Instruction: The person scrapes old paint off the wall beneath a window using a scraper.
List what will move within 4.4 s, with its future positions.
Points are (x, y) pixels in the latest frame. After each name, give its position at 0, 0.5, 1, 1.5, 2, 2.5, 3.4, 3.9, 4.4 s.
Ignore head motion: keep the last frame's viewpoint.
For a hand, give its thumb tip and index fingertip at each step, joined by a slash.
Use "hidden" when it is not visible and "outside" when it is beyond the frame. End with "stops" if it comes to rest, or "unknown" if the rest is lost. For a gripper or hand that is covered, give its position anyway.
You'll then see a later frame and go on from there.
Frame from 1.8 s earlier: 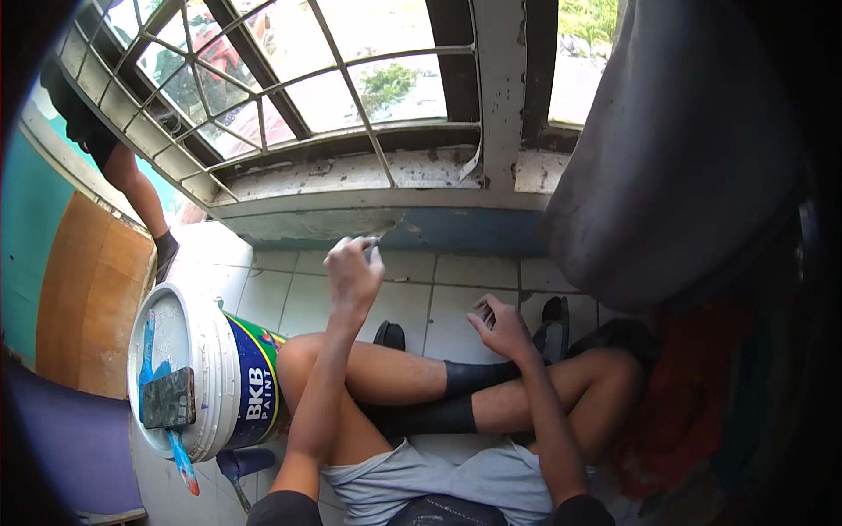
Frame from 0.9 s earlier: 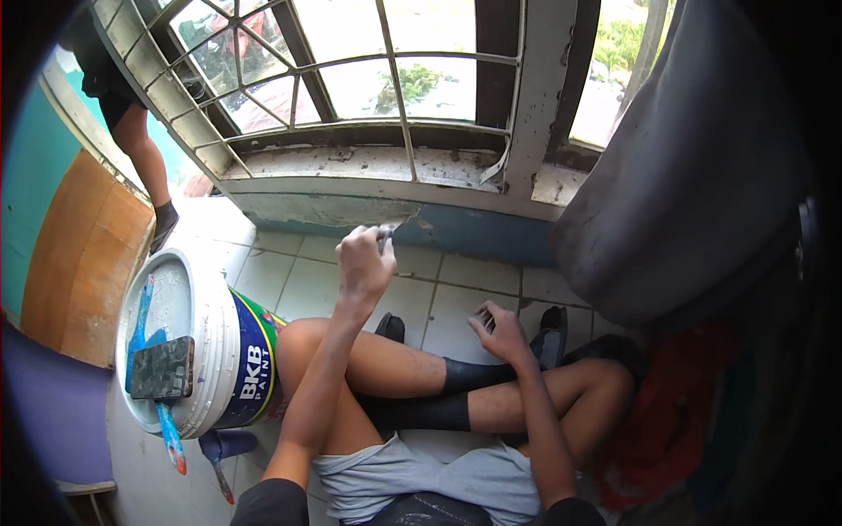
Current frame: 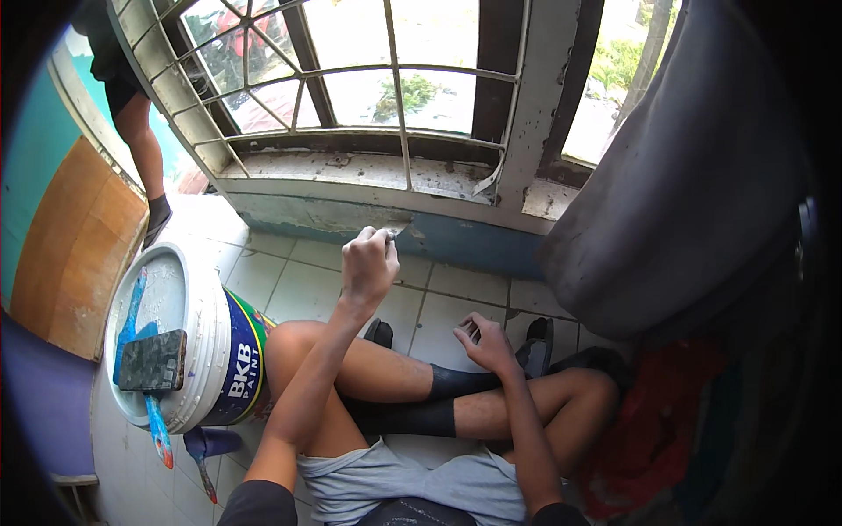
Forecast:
paint scraper with grey and orange handle: (392, 235) (394, 243) (391, 234) (410, 242) (384, 231) (405, 249) (397, 243) (411, 255) (435, 272)
left hand: (391, 243)/(388, 239) (394, 249)/(392, 241) (391, 239)/(387, 235) (409, 253)/(406, 248) (385, 237)/(378, 232) (408, 252)/(401, 245) (395, 251)/(391, 244) (393, 251)/(394, 254) (427, 288)/(427, 275)

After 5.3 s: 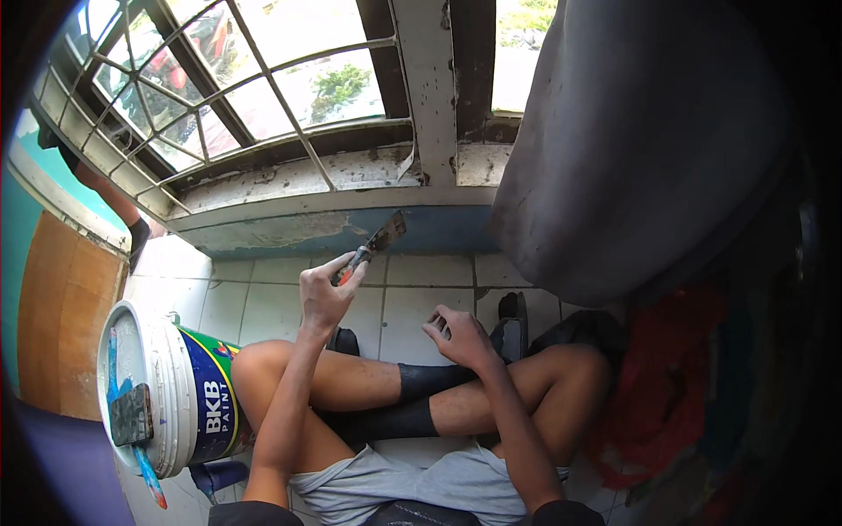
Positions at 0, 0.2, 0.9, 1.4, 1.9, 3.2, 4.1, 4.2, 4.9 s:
paint scraper with grey and orange handle: (368, 249) (369, 248) (369, 249) (370, 239) (389, 260) (354, 246) (352, 252) (357, 243) (353, 270)
left hand: (364, 265)/(355, 251) (362, 264)/(354, 252) (360, 263)/(353, 250) (368, 250)/(365, 237) (381, 273)/(375, 259) (351, 259)/(344, 248) (354, 263)/(349, 250) (356, 258)/(351, 247) (352, 281)/(350, 268)
right hand: (426, 328)/(435, 324) (428, 326)/(434, 322) (427, 329)/(433, 325) (427, 333)/(433, 328) (421, 331)/(428, 327) (434, 333)/(441, 328) (432, 334)/(440, 328) (429, 331)/(437, 327) (445, 318)/(452, 319)

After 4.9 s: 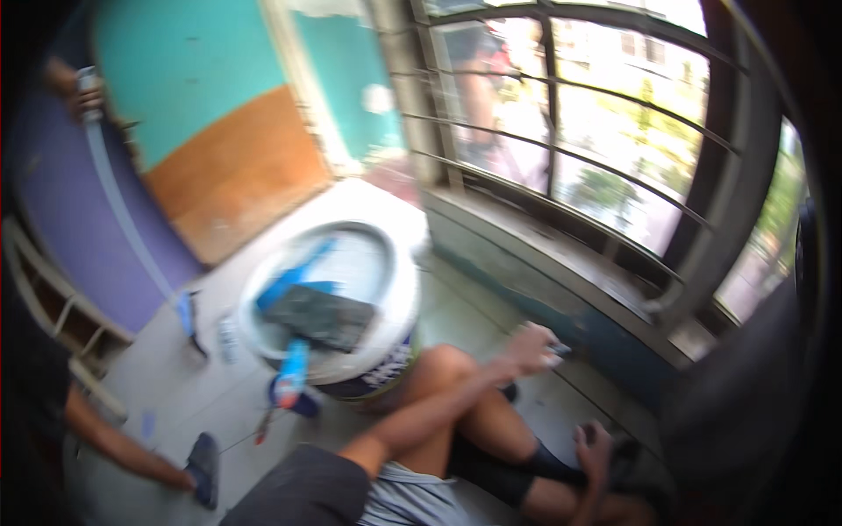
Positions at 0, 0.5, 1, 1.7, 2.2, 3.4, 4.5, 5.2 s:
paint scraper with grey and orange handle: (560, 350) (555, 378) (556, 384) (557, 388) stops
left hand: (555, 357)/(558, 346) (546, 386)/(543, 374) (551, 388)/(549, 374) (553, 396)/(552, 380) stops
right hand: (580, 429)/(582, 433) (589, 419)/(592, 420) (590, 418)/(593, 418) (591, 425)/(595, 427) (587, 429)/(589, 428) (587, 428)/(589, 429) stops

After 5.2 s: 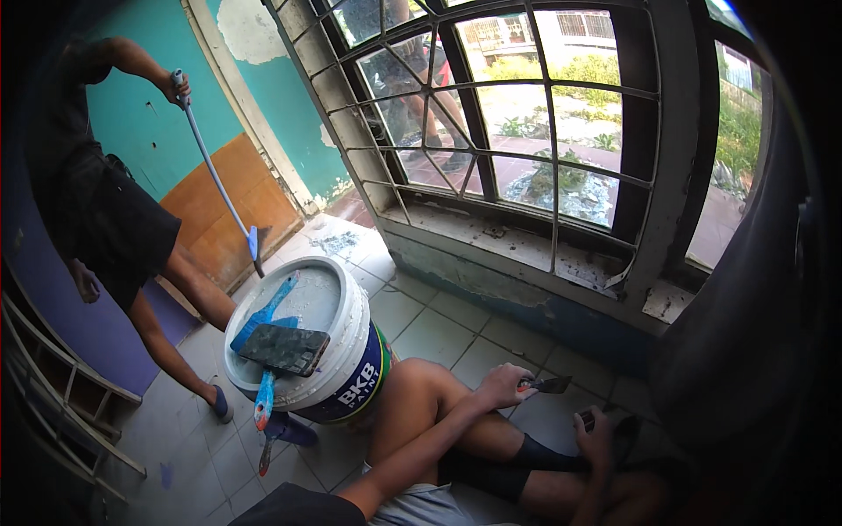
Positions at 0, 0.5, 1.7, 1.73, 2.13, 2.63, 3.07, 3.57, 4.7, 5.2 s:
paint scraper with grey and orange handle: (538, 384) (537, 385) (507, 312) stops
left hand: (535, 391)/(531, 378) (534, 392)/(531, 379) (498, 321)/(500, 311) (499, 321)/(500, 311) (503, 320)/(502, 315) (510, 322)/(501, 321) (504, 319)/(499, 314) (502, 314)/(499, 310) (504, 317)/(502, 312) (504, 321)/(501, 320)

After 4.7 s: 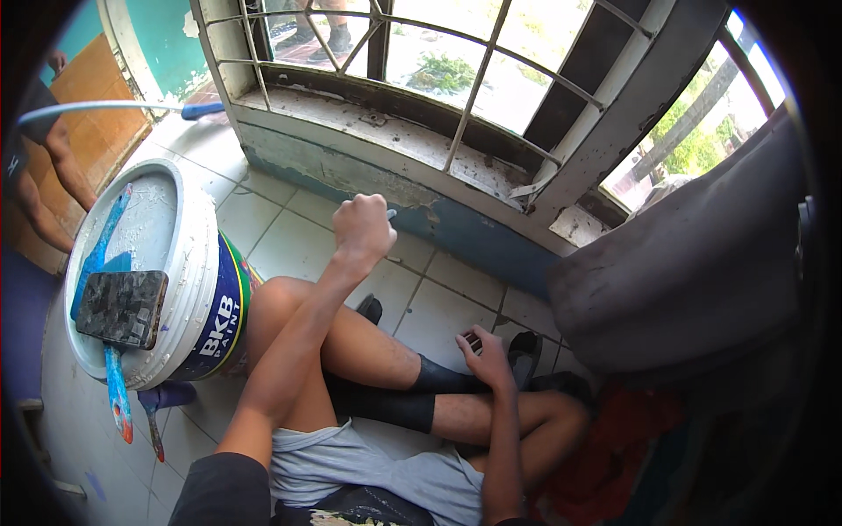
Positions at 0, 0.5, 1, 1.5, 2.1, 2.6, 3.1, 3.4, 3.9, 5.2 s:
left hand: (381, 220)/(378, 214) (382, 224)/(378, 223) (382, 226)/(378, 222) (387, 233)/(386, 226) (381, 229)/(381, 219) (390, 238)/(388, 224) (374, 216)/(368, 200) (388, 224)/(381, 209) (396, 216)/(389, 202) (380, 216)/(377, 207)
right hand: (460, 340)/(465, 339) (462, 341)/(467, 340) (456, 336)/(461, 337) (462, 337)/(466, 338) (449, 335)/(455, 334) (451, 340)/(455, 338) (449, 343)/(455, 339) (373, 458)/(380, 447) (352, 498)/(370, 496) (458, 317)/(466, 314)

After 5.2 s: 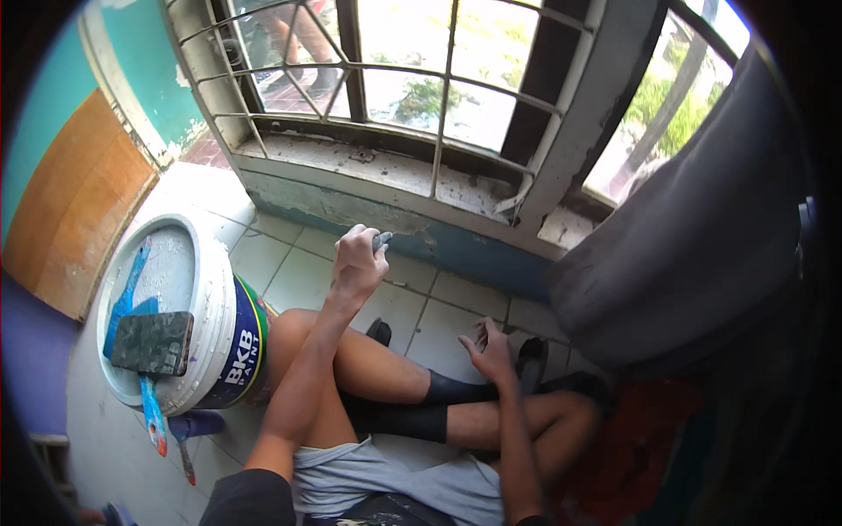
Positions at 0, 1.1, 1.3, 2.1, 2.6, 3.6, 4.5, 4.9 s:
paint scraper with grey and orange handle: (385, 238) (396, 238) (403, 242) (401, 239) (397, 237) (395, 233) stops
left hand: (383, 245)/(380, 237) (390, 245)/(390, 235) (400, 254)/(399, 245) (398, 245)/(398, 236) (394, 243)/(394, 233) (390, 239)/(391, 231) (396, 241)/(385, 236) (389, 240)/(374, 234)
right hand: (467, 333)/(476, 329) (444, 344)/(455, 335) (448, 347)/(458, 337) (448, 349)/(457, 342) (451, 351)/(459, 345) stops

